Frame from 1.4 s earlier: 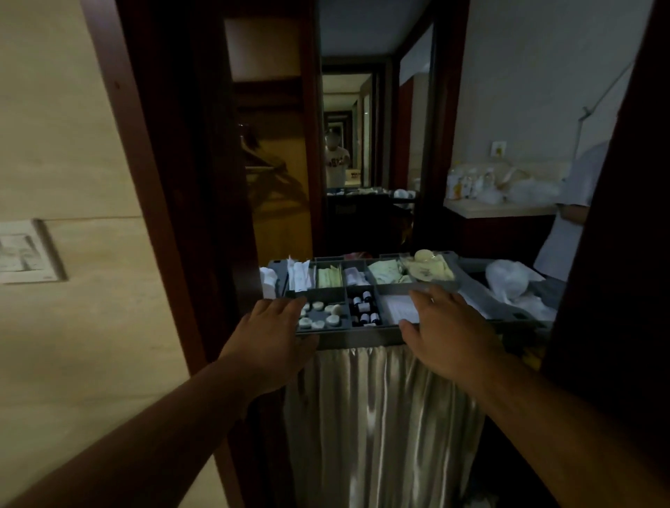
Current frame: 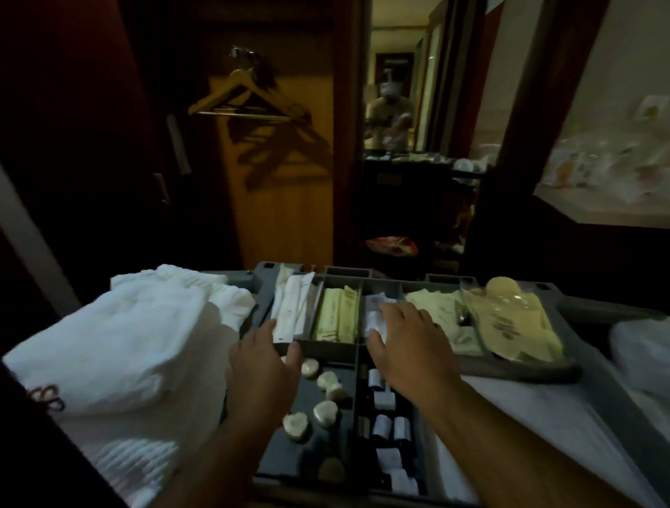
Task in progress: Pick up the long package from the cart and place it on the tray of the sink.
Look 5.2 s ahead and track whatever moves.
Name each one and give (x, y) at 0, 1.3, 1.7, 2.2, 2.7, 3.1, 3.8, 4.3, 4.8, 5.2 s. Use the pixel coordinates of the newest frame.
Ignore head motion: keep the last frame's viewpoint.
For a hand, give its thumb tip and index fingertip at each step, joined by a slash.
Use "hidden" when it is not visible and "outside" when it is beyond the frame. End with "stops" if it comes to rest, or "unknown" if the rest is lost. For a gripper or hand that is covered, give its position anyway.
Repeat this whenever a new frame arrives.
long white package with small print: hidden (289, 289) (265, 278) (249, 310) (251, 309) (263, 296) (232, 324) (165, 421) outside hidden
long white package with gold logo: hidden hidden hidden (298, 293) (307, 293) (331, 289) (314, 299) (256, 366) outside hidden
left hand: (296, 340)/(285, 330) (292, 321)/(279, 311) (266, 306)/(265, 301) (244, 312)/(255, 322) (257, 320)/(257, 310) (272, 309)/(271, 299) (234, 341)/(242, 329) (181, 439)/(177, 431) outside unknown
right hand: (372, 325)/(382, 303) (354, 315)/(355, 315) (326, 311)/(327, 315) (277, 311)/(301, 308) (304, 298)/(308, 301) (333, 293)/(334, 282) (312, 310)/(305, 302) (256, 401)/(236, 386) outside unknown

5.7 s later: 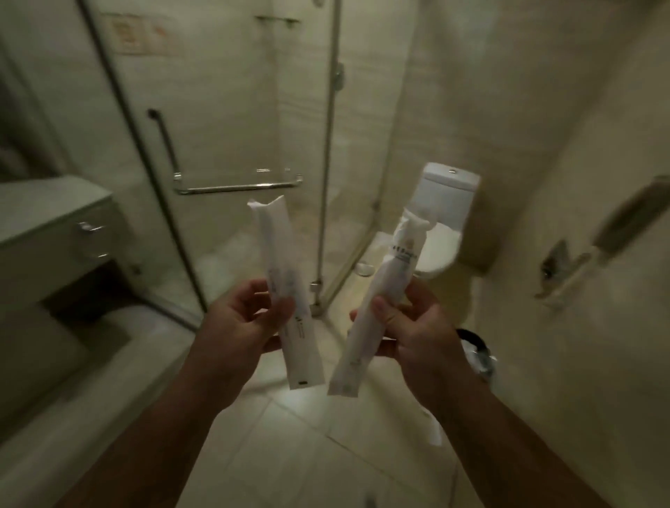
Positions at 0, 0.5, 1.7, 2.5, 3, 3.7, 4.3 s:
long white package with small print: (288, 293) (21, 232) outside outside outside outside outside
long white package with gold logo: (379, 304) (137, 212) outside outside outside outside outside
left hand: (289, 304)/(288, 288) (33, 241)/(26, 231) outside outside outside outside outside
right hand: (376, 301)/(378, 277) (130, 215)/(125, 199) outside outside outside outside outside

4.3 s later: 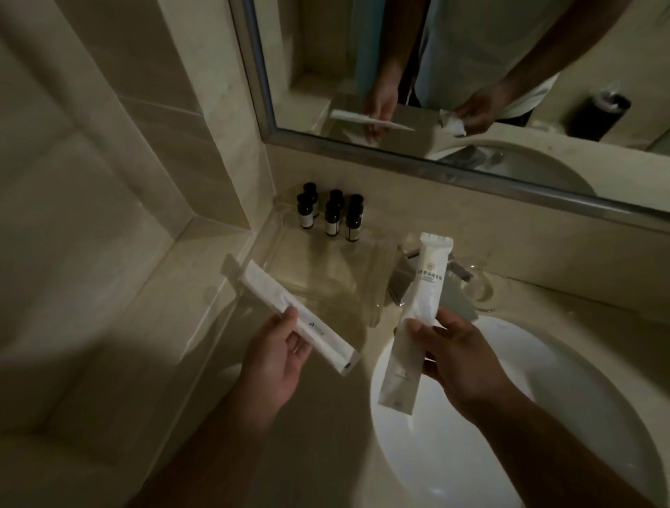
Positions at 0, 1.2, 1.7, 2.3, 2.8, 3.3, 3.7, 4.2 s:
long white package with small print: (298, 315) (292, 289) (282, 316) (271, 360) (268, 392) (262, 394) (253, 388) (283, 337)
long white package with gold logo: (416, 323) (398, 293) (389, 308) (383, 342) (377, 356) (369, 361) (360, 354) (377, 327)
clear acrylic tray drawer: (319, 281) (318, 276) (311, 289) (293, 335) (292, 352) (286, 360) (281, 363) (287, 361)
left hand: (298, 311)/(301, 308) (299, 289)/(302, 288) (287, 315)/(294, 321) (271, 357)/(281, 358) (267, 387)/(274, 385) (260, 383)/(268, 390) (254, 376)/(258, 382) (278, 332)/(285, 343)
right hand: (412, 320)/(411, 300) (393, 289)/(387, 273) (384, 304)/(378, 287) (378, 340)/(373, 322) (371, 355)/(364, 336) (362, 361)/(354, 341) (353, 355)/(348, 336) (371, 328)/(362, 310)

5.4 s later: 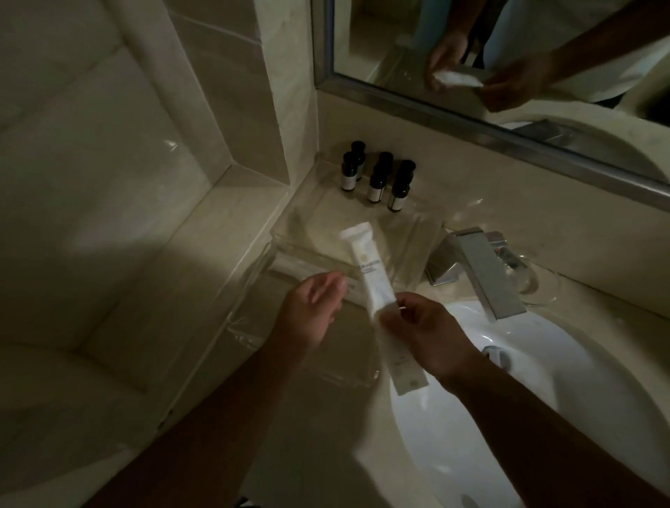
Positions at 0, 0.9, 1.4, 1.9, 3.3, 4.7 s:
long white package with gold logo: (383, 307) (313, 306) (322, 299) (322, 300) hidden hidden
left hand: (339, 278)/(345, 281) (287, 290)/(293, 300) (305, 289)/(299, 302) (306, 290)/(292, 311) unknown
right hand: (382, 307)/(376, 308) (396, 314)/(392, 302) (395, 302)/(390, 293) (394, 308)/(389, 299) unknown

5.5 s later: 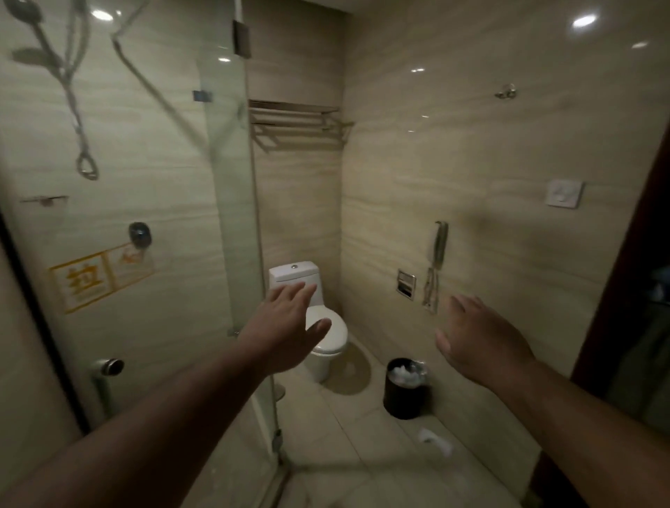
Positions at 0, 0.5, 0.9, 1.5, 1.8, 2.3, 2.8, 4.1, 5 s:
left hand: (330, 316)/(313, 275) (511, 326)/(490, 285) (607, 298)/(596, 263) (655, 295)/(659, 274) outside outside outside outside outside
right hand: (436, 329)/(448, 304) (631, 350)/(650, 319) outside outside outside outside outside outside outside

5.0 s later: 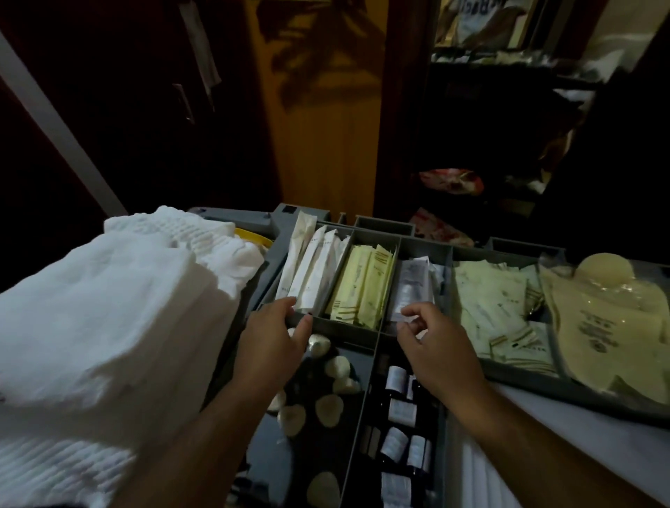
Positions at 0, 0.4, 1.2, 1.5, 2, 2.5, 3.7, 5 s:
long yellow striped package: (353, 281) (353, 281) (335, 262) (309, 288) (299, 291) (299, 290) (319, 296) outside
long yellow striped package: hidden hidden hidden (376, 273) (376, 273) (376, 269) (448, 281) outside
left hand: (314, 313)/(301, 297) (357, 291)/(342, 296) (348, 277)/(341, 288) (309, 288)/(314, 289) (300, 296)/(300, 293) (294, 295)/(302, 289) (318, 298)/(330, 298) outside
right hand: (400, 319)/(399, 312) (409, 317)/(410, 308) (429, 306)/(428, 299) (371, 290)/(369, 297) (381, 291)/(384, 287) (371, 300)/(380, 290) (457, 275)/(429, 284) (304, 496)/(300, 454)

